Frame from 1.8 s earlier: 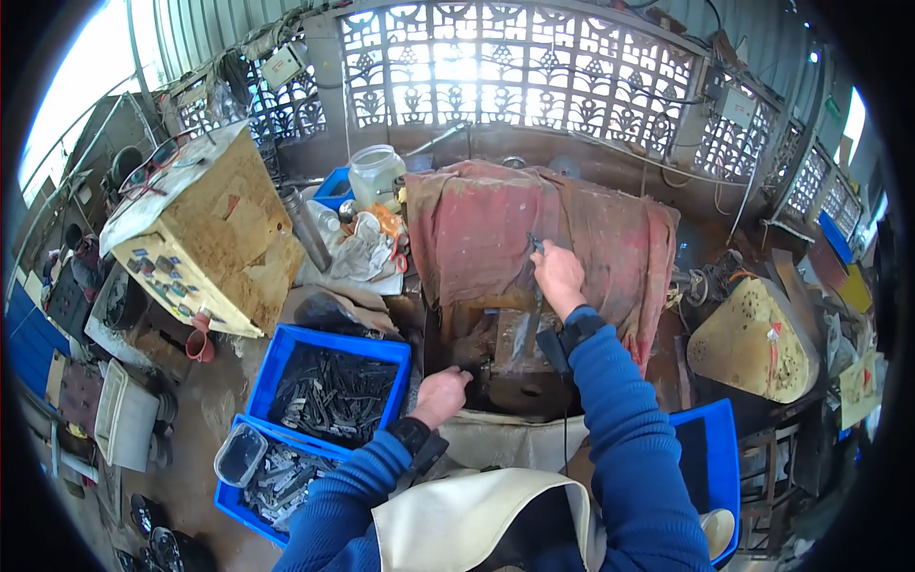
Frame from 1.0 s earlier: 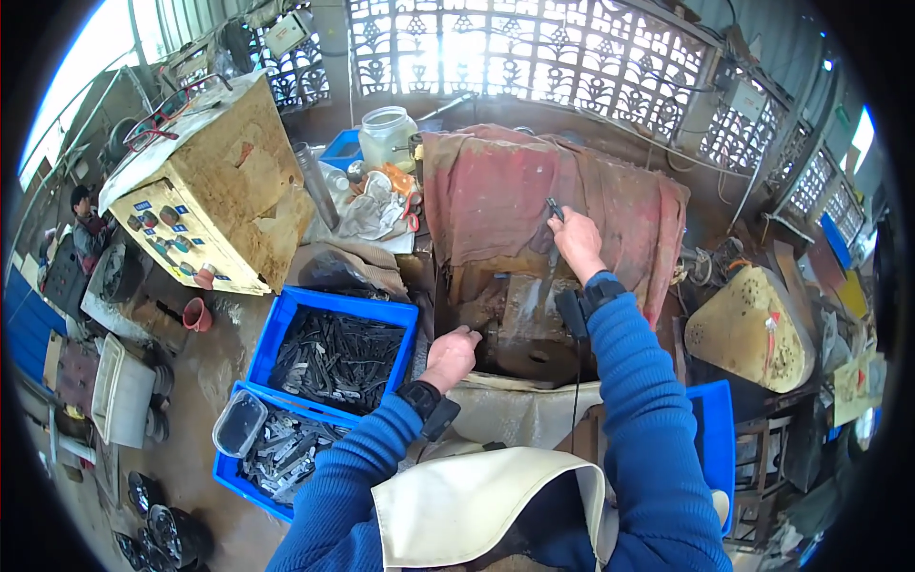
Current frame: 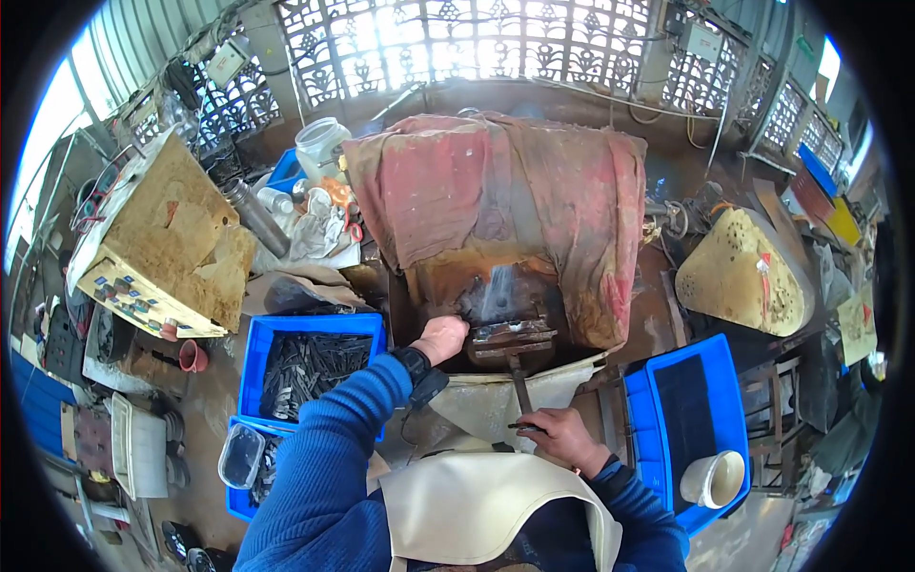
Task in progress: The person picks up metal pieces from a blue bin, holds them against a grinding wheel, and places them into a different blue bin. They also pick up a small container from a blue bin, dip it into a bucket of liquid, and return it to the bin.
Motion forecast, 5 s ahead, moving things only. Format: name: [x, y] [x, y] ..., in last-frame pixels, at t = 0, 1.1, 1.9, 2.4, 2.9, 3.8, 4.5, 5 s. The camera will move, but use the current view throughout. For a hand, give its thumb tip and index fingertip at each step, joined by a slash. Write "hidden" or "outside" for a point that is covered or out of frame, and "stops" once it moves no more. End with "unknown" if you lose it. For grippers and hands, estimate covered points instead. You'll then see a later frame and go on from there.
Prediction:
bunch of dark metal blades: [529, 428] [543, 316] [549, 382] [524, 424] [545, 377] [514, 183] [528, 312] hidden
pivoting metal clamp with lever handle: [513, 353] [513, 350] [513, 350] [500, 352] [483, 337] [499, 281] [493, 275] [493, 275]
flat metal blade blank: hidden [481, 292] [489, 315] [490, 325] hidden hidden hidden hidden
left hand: [461, 335]/[460, 337] [462, 336]/[476, 313] [467, 323]/[485, 313] [454, 333]/[472, 325] [329, 337]/[332, 328] [328, 367]/[330, 362] [319, 359]/[309, 344] [345, 319]/[347, 309]
right hand: [523, 436]/[523, 424] [534, 314]/[531, 309] [539, 396]/[535, 384] [518, 434]/[513, 416] [531, 386]/[530, 373] [500, 195]/[501, 191] [527, 317]/[521, 309] [546, 315]/[549, 308]

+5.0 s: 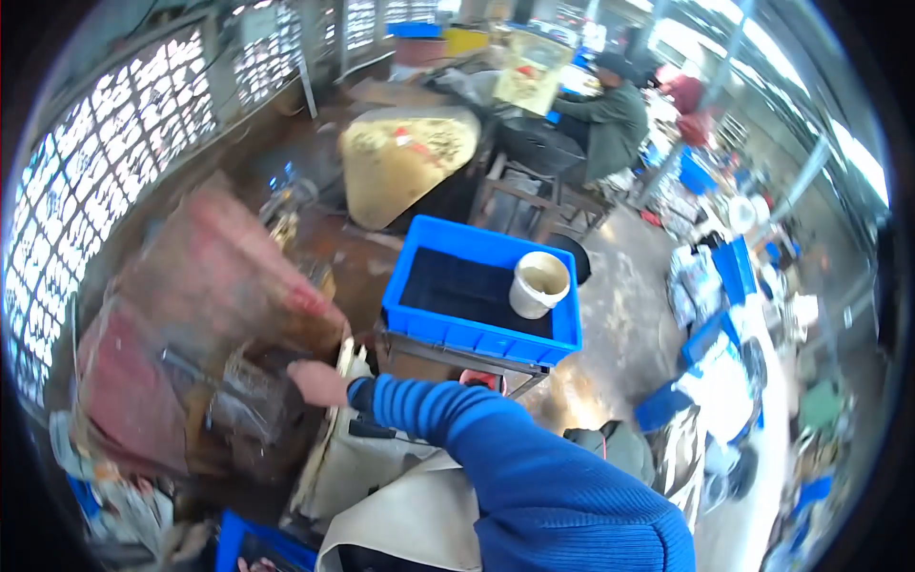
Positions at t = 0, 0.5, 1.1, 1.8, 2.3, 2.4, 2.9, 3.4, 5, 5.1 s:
bunch of dark metal blades: hidden hidden hidden [272, 374] [282, 380] [279, 384] [294, 372] [309, 396] [161, 361] [161, 362]
flat metal blade blank: hidden [209, 464] [223, 486] [259, 465] [264, 468] [259, 480] [264, 477] [265, 476] hidden hidden
left hand: [240, 557]/[231, 549] [207, 472]/[194, 462] [227, 490]/[213, 479] [255, 474]/[255, 476] [273, 486]/[265, 482] [274, 497]/[264, 491] [282, 496]/[271, 492] [278, 491]/[270, 488] [295, 497]/[285, 481] [294, 496]/[284, 480]
right hand: [302, 378]/[297, 371] [285, 380]/[279, 369] [289, 392]/[283, 384] [312, 391]/[307, 385] [316, 390]/[312, 384] [313, 392]/[312, 387] [327, 393]/[325, 386] [325, 399]/[323, 393] [166, 371]/[171, 352] [167, 372]/[172, 353]

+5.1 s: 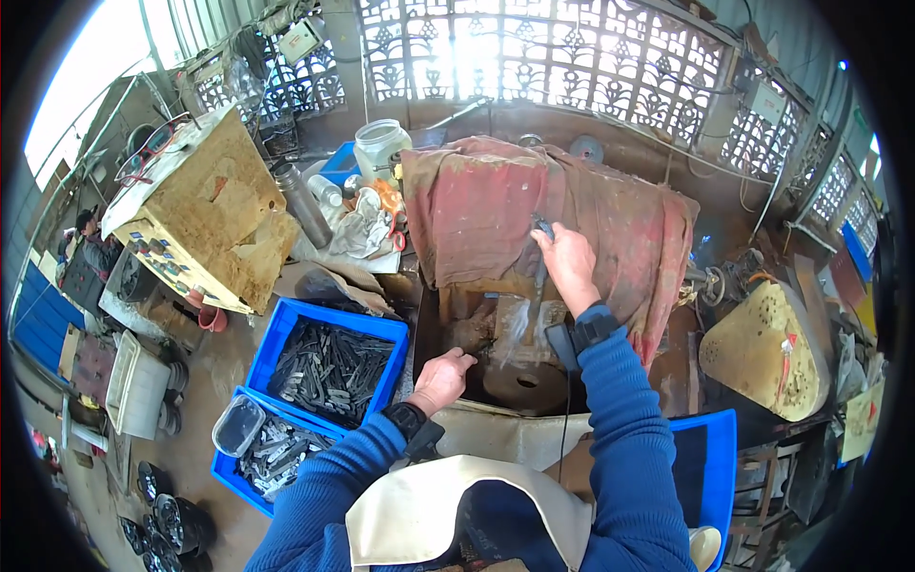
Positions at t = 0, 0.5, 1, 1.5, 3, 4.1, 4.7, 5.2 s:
bunch of dark metal blades: [543, 227] [542, 226] [534, 220] [542, 223] [545, 399] [586, 406] [559, 362] [572, 360]
pivoting metal clamp with lever handle: [529, 322] [537, 308] [534, 304] [541, 310] [557, 370] [548, 405] stops
flat metal blade blank: hidden hidden hidden hidden [550, 344] hidden [539, 374] [564, 363]
flat metal blade blank: hidden hidden hidden hidden [487, 308] [500, 333] [525, 350] [489, 327]
left hand: [460, 373]/[474, 362] [466, 365]/[477, 356] [464, 359]/[476, 353] [467, 362]/[480, 355] [468, 337]/[485, 320] [482, 354]/[477, 357] [528, 382]/[525, 377] [475, 350]/[490, 335]
right hand: [540, 236]/[555, 235] [540, 236]/[553, 237] [534, 233]/[547, 235] [540, 236]/[552, 240] [532, 406]/[545, 389] [580, 405]/[578, 397] [551, 357]/[551, 350] [564, 365]/[561, 355]

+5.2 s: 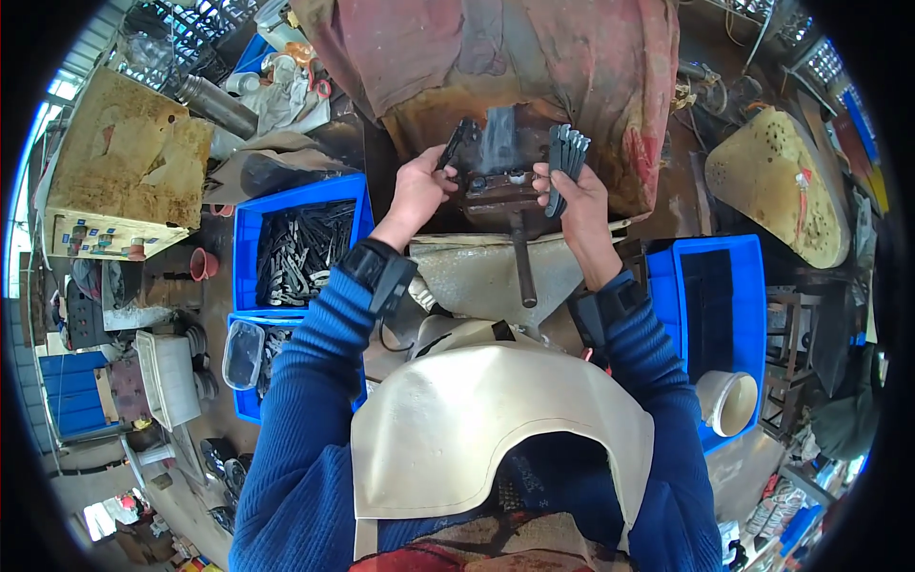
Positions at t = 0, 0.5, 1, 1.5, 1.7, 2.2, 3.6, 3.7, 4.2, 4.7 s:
bunch of dark metal blades: [565, 167] [590, 161] [582, 164] [586, 166] [586, 166] [591, 163] [533, 187] [535, 189] [532, 191] [519, 198]
pivoting metal clamp with lever handle: [513, 207] [513, 207] [513, 207] [513, 207] [513, 203] [516, 136] [500, 125] stops
flat metal blade blank: [553, 169] [559, 169] [565, 170] [570, 171] [571, 170] [577, 170] [513, 181] [516, 183] [524, 212] [532, 193]
flat metal blade blank: [452, 146] [492, 172] [500, 175] [494, 174] [494, 174] hidden hidden hidden hidden hidden
left hand: [442, 177]/[455, 155] [470, 178]/[484, 166] [459, 188]/[488, 175] [492, 245]/[520, 230] [516, 286]/[539, 279] [516, 89]/[508, 60] [507, 178]/[506, 180] [506, 180]/[507, 182] [511, 182]/[514, 185] [506, 177]/[495, 138]
right hand: [555, 175]/[549, 163] [579, 175]/[576, 166] [573, 175]/[571, 164] [573, 175]/[569, 164] [573, 172]/[569, 162] [577, 171]/[575, 161] [527, 192]/[519, 182] [526, 195]/[517, 185] [527, 183]/[511, 184] [529, 188]/[502, 188]

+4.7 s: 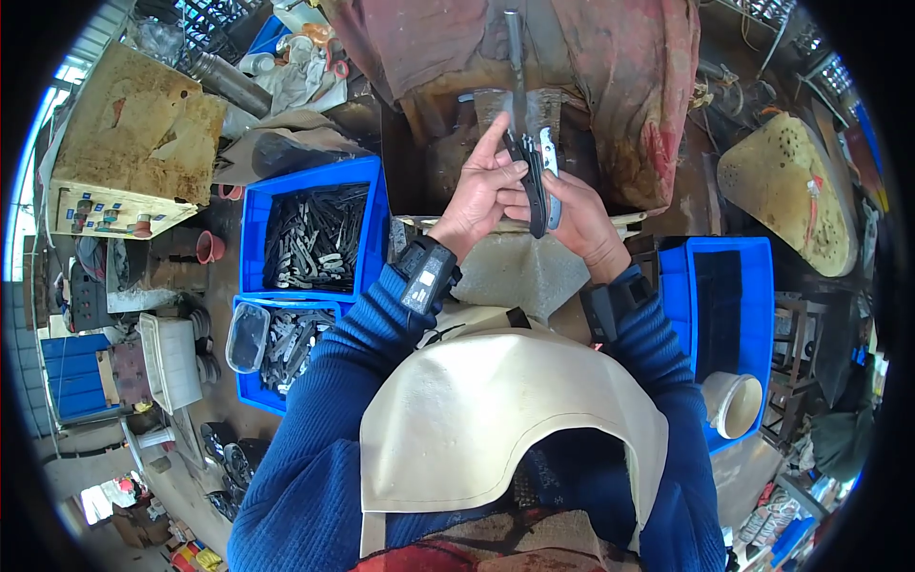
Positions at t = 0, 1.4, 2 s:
bunch of dark metal blades: [535, 182] [563, 151] [509, 142]
left hand: [522, 160]/[512, 121] [557, 135]/[570, 142] [534, 156]/[538, 152]
right hand: [546, 171]/[519, 170] [614, 148]/[620, 141] [525, 187]/[531, 161]

